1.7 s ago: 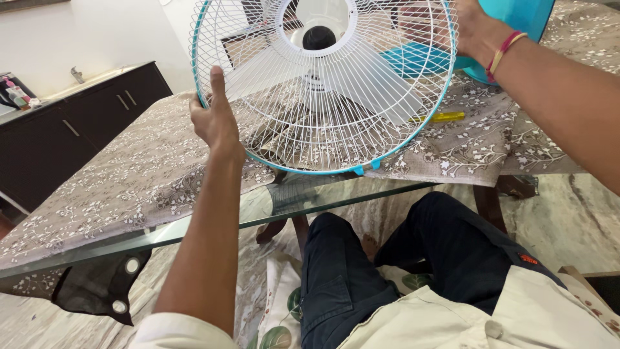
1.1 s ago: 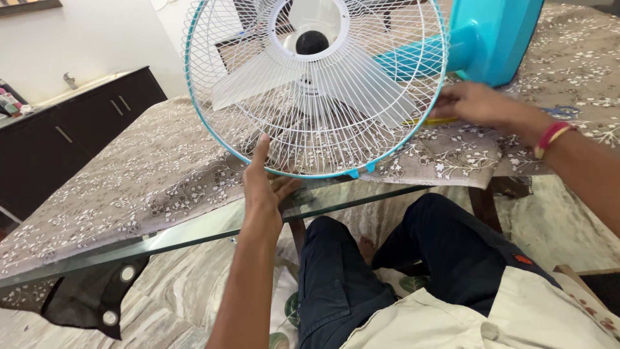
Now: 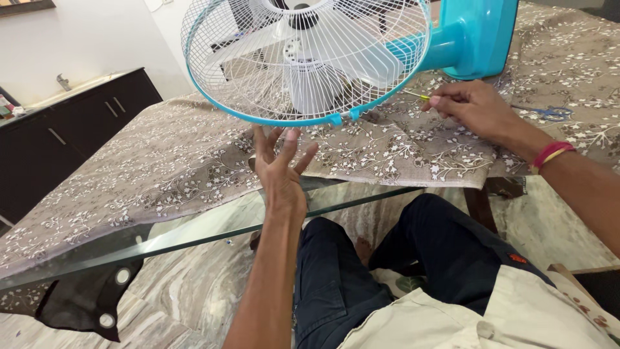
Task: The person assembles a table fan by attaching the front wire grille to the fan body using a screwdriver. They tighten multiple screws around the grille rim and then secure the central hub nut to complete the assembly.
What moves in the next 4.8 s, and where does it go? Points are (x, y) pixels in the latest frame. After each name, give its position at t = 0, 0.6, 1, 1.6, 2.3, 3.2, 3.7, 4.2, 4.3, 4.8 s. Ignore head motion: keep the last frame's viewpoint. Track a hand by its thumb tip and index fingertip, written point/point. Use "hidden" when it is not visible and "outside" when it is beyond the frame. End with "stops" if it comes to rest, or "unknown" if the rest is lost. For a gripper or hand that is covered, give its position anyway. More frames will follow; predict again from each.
yellow screwdriver: (426, 98) (412, 118) (409, 105) (404, 114) (405, 111) (459, 65) (449, 35) (445, 36) (446, 36) (435, 32)
left hand: (295, 134)/(254, 124) (329, 138)/(251, 126) (332, 139)/(246, 127) (330, 138)/(247, 127) (331, 137)/(248, 128) (324, 139)/(261, 115) (365, 103)/(283, 66) (369, 103)/(282, 71) (367, 98)/(279, 72) (384, 85)/(371, 80)
right hand: (432, 103)/(425, 109) (399, 131)/(404, 118) (401, 117)/(400, 106) (399, 120)/(398, 111) (406, 107)/(404, 113) (444, 56)/(419, 76) (445, 1)/(430, 22) (442, 4)/(426, 26) (441, 6)/(424, 28) (435, 17)/(415, 34)

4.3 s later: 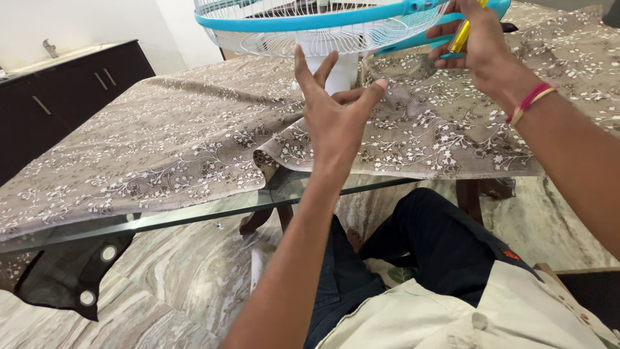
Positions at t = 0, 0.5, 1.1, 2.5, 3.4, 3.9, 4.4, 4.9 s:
turquoise table fan with white wire grille: (346, 21) (345, 24) (349, 19) (348, 31) (340, 42) (339, 44) stops
yellow screwdriver: (465, 29) (455, 24) (438, 27) (309, 124) (312, 156) (316, 156) (310, 162) (304, 156)
left hand: (383, 85)/(292, 50) (402, 73)/(388, 67) (417, 42)/(411, 45) (299, 126)/(297, 118) (309, 160)/(299, 154) (310, 160)/(301, 154) (304, 166)/(293, 157) (300, 156)/(284, 153)
right hand: outside/(443, 19) (458, 7)/(434, 24) (428, 14)/(408, 41) (416, 77)/(421, 72) (407, 103)/(415, 87) (404, 107)/(415, 95) (398, 112)/(411, 95) (399, 111)/(413, 96)

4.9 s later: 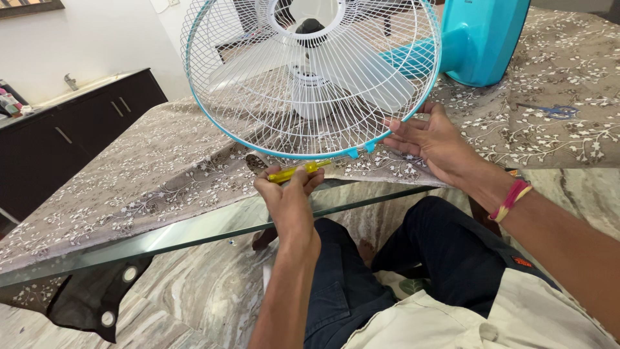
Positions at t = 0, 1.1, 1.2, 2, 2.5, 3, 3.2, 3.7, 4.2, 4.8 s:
yellow screwdriver: (303, 170) (304, 173) (304, 175) (310, 177) (311, 177) (308, 176) (308, 179) (313, 181) (314, 179) (314, 174)
left hand: (299, 170)/(284, 168) (290, 172)/(280, 166) (291, 174)/(284, 169) (295, 167)/(288, 172) (298, 176)/(290, 176) (291, 166)/(299, 183) (284, 169)/(300, 189) (299, 183)/(302, 182) (302, 172)/(307, 180) (306, 170)/(307, 172)
right hand: (393, 121)/(407, 105) (392, 123)/(405, 106) (390, 129)/(406, 105) (380, 147)/(414, 101) (380, 146)/(413, 101) (380, 149)/(416, 101) (382, 149)/(416, 102) (384, 151)/(414, 101) (383, 140)/(413, 100) (387, 123)/(413, 99)

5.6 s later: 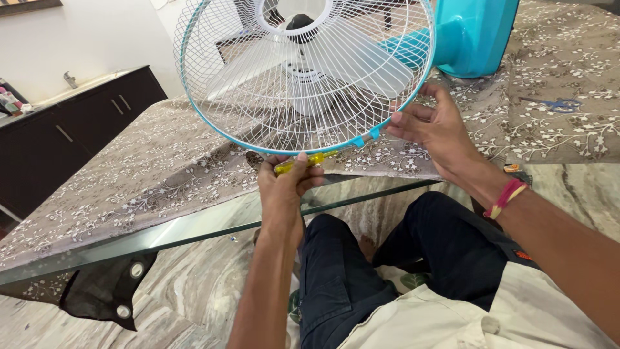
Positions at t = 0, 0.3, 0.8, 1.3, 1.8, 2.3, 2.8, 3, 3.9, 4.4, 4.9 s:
turquoise table fan with white wire grille: (323, 59) (323, 60) (323, 60) (323, 60) (322, 60) (324, 61) (323, 61) (323, 61) (322, 65) (321, 68) (324, 72)
yellow screwdriver: (310, 161) (313, 163) (322, 167) (316, 169) (313, 168) (319, 168) (315, 169) (314, 170) (316, 172) (318, 180) (327, 184)
left hand: (302, 154)/(291, 153) (306, 163)/(290, 156) (313, 162)/(309, 170) (322, 165)/(317, 166) (324, 168)/(316, 161) (319, 159)/(315, 169) (324, 166)/(319, 162) (325, 168)/(317, 160) (324, 171)/(316, 166) (328, 181)/(320, 173) (331, 188)/(325, 180)
right hand: (396, 115)/(412, 90) (397, 114)/(413, 88) (398, 114)/(414, 89) (396, 118)/(414, 91) (386, 133)/(412, 87) (385, 135)/(412, 87) (385, 134)/(412, 89) (383, 137)/(411, 88) (397, 110)/(414, 94) (404, 120)/(414, 98) (427, 95)/(419, 95)

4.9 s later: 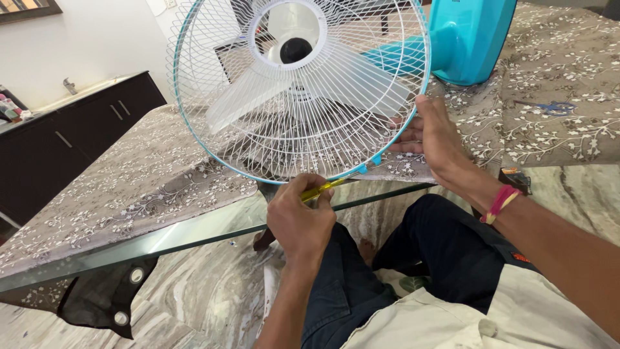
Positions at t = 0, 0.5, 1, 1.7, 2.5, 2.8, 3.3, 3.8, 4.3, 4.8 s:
turquoise table fan with white wire grille: (318, 76) (316, 77) (318, 75) (312, 72) (305, 52) (303, 52) (306, 56) stops
yellow screwdriver: (323, 188) (326, 187) (334, 183) (324, 179) (293, 136) (291, 141) (282, 143) stops
left hand: (326, 191)/(320, 183) (331, 190)/(323, 185) (327, 187)/(329, 183) (325, 185)/(323, 176) (296, 139)/(277, 113) (293, 142)/(276, 137) (270, 137)/(272, 144) (274, 139)/(272, 141) (244, 138)/(267, 143) (265, 142)/(271, 151)
right hand: (421, 96)/(414, 96) (415, 102)/(411, 109) (418, 101)/(411, 106) (410, 102)/(406, 97) (354, 79)/(382, 54) (354, 78)/(381, 55) (358, 88)/(382, 63) (361, 86)/(384, 63) (359, 88)/(383, 64) (353, 96)/(384, 64)

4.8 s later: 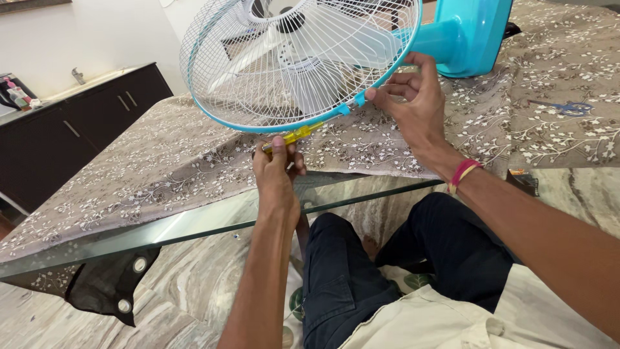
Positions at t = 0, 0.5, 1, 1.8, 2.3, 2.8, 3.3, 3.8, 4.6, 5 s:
yellow screwdriver: (296, 135) (299, 140) (299, 140) (302, 145) (305, 144) (298, 136) (306, 143) (299, 136) (305, 140) (301, 145)
left hand: (276, 136)/(282, 144) (272, 141)/(287, 144) (279, 143)/(288, 141) (295, 149)/(294, 142) (292, 141)/(306, 161) (298, 136)/(290, 137) (295, 133)/(301, 157) (305, 137)/(296, 138) (303, 140)/(302, 143) (309, 145)/(303, 138)
right hand: (367, 91)/(399, 59) (364, 95)/(398, 58) (358, 103)/(396, 57) (362, 104)/(399, 60) (362, 105)/(399, 61) stops

